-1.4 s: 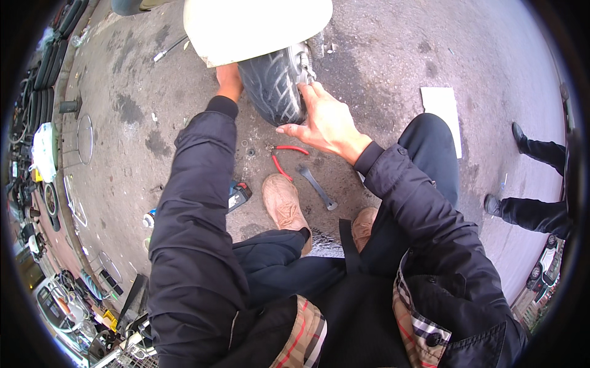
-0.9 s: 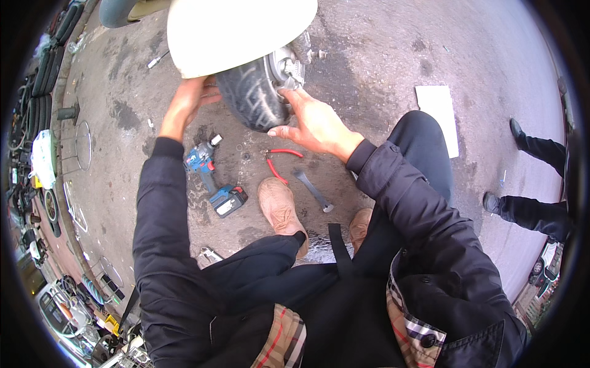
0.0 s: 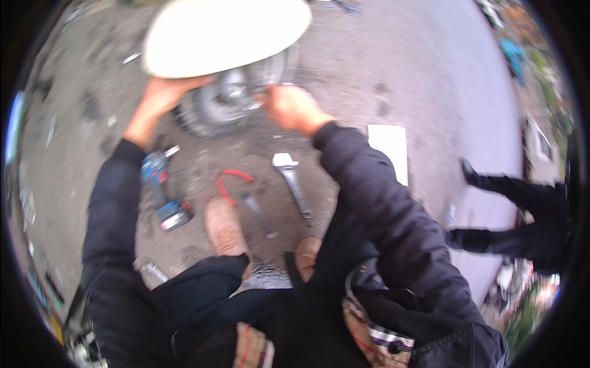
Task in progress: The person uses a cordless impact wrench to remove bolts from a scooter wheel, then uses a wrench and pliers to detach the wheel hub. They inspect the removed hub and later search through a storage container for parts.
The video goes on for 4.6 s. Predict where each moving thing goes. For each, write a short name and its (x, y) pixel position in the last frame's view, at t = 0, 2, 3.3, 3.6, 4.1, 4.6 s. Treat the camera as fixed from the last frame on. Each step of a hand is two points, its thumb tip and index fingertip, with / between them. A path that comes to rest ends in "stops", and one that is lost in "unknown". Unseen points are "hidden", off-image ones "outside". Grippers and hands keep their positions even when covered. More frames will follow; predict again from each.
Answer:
long rusty axle bolt: (258, 99) (285, 104) (291, 111) stops
white scooter front fender: (226, 33) (204, 33) (205, 37) (208, 36) (213, 33) (216, 37)
left hand: (207, 80)/(201, 61) (214, 75)/(209, 52) stops
right hand: (259, 99)/(272, 101) (293, 112)/(301, 126) (308, 129)/(316, 144) (307, 128)/(319, 140) (307, 125)/(316, 142) (306, 130)/(317, 138)

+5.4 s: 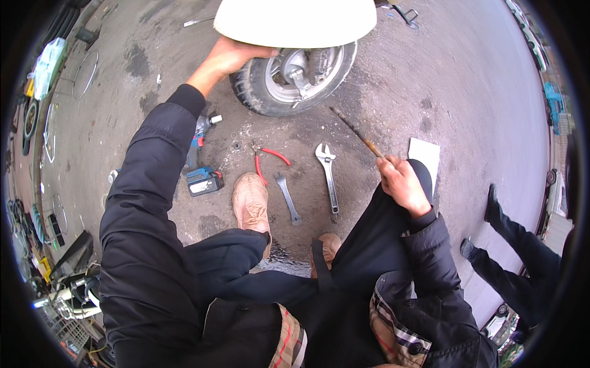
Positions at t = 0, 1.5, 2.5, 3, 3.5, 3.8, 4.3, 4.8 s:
scooter wheel with black tire: (291, 69) (276, 77) (258, 78) (266, 75) (281, 71) stops
long rusty axle bolt: (360, 134) hidden (357, 157) stops
round drum brake hub plate: (295, 66) (299, 76) (300, 85) (356, 81) (352, 96) (340, 106) (363, 100) (383, 95)
left hand: (275, 54)/(272, 37) (271, 81)/(247, 56) (243, 68)/(233, 37) (245, 69)/(229, 34) (279, 57)/(274, 34) (277, 61)/(265, 29) (308, 116)/(321, 68) (377, 116)/(356, 62)
right hand: (379, 156)/(382, 174) (289, 96)/(312, 73) (306, 114)/(311, 88) (364, 105)/(372, 73) (393, 118)/(361, 109) (370, 118)/(360, 109) (388, 122)/(369, 114) (403, 115)/(377, 119)

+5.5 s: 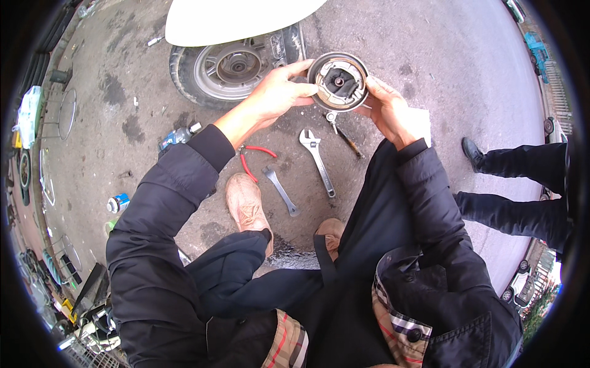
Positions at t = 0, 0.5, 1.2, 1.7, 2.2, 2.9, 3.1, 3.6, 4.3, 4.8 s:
round drum brake hub plate: (338, 82) (338, 82) (338, 82) (337, 83) (338, 83) (347, 81) (341, 81) (335, 83) (325, 71) (313, 73)
left hand: (319, 86)/(314, 64) (319, 86)/(314, 67) (320, 86)/(315, 73) (320, 85)/(316, 72) (310, 79)/(317, 72) (318, 78)/(323, 72) (318, 82)/(319, 74) (314, 87)/(312, 71) (289, 109)/(293, 99) (276, 112)/(281, 107)
right hand: (369, 80)/(355, 76) (368, 80)/(354, 77) (367, 81)/(353, 77) (368, 81)/(354, 78) (369, 81)/(353, 78) (371, 80)/(352, 78) (370, 79)/(353, 76) (365, 81)/(353, 76) (342, 81)/(335, 68) (329, 82)/(324, 72)

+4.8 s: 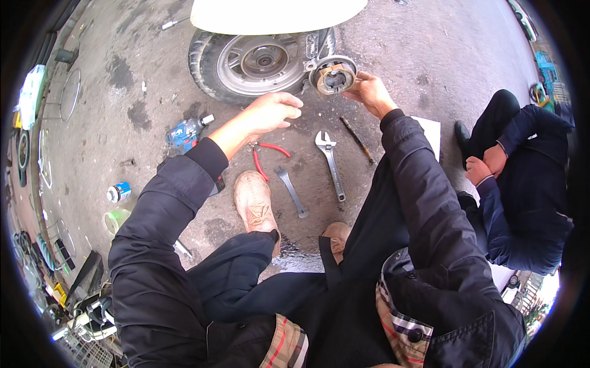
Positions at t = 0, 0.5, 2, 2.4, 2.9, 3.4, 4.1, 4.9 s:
right hand: (351, 86)/(345, 75) (355, 91)/(353, 79) (341, 214)/(339, 207) (419, 358)/(422, 326) outside unknown

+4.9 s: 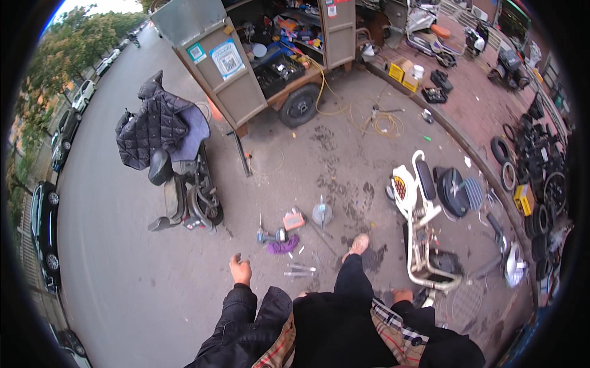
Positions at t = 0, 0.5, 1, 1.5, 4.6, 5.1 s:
left hand: (245, 262)/(239, 256) (286, 246)/(279, 247) (296, 150)/(291, 150) (313, 120)/(310, 120) (370, 122)/(363, 126) (372, 122)/(365, 125)
right hand: (393, 289)/(397, 293) (418, 187)/(419, 187) (414, 156)/(412, 157) (416, 143)/(419, 147) unknown

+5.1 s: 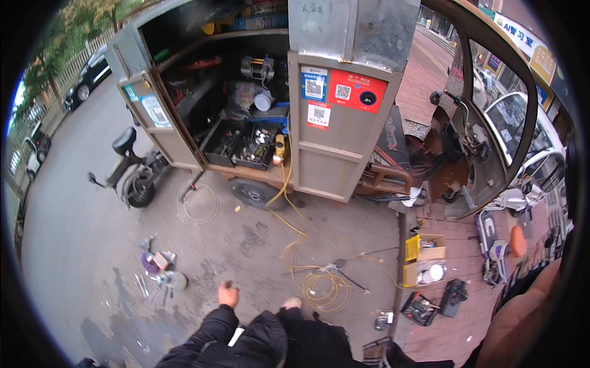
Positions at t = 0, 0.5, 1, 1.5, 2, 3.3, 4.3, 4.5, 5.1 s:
left hand: (236, 289)/(230, 282) (214, 309)/(208, 304) (221, 348)/(215, 346) (182, 287)/(178, 284) (178, 258)/(175, 256) (176, 207)/(176, 206) (171, 204)/(171, 204) (170, 206)/(169, 205) (168, 211)/(168, 210)

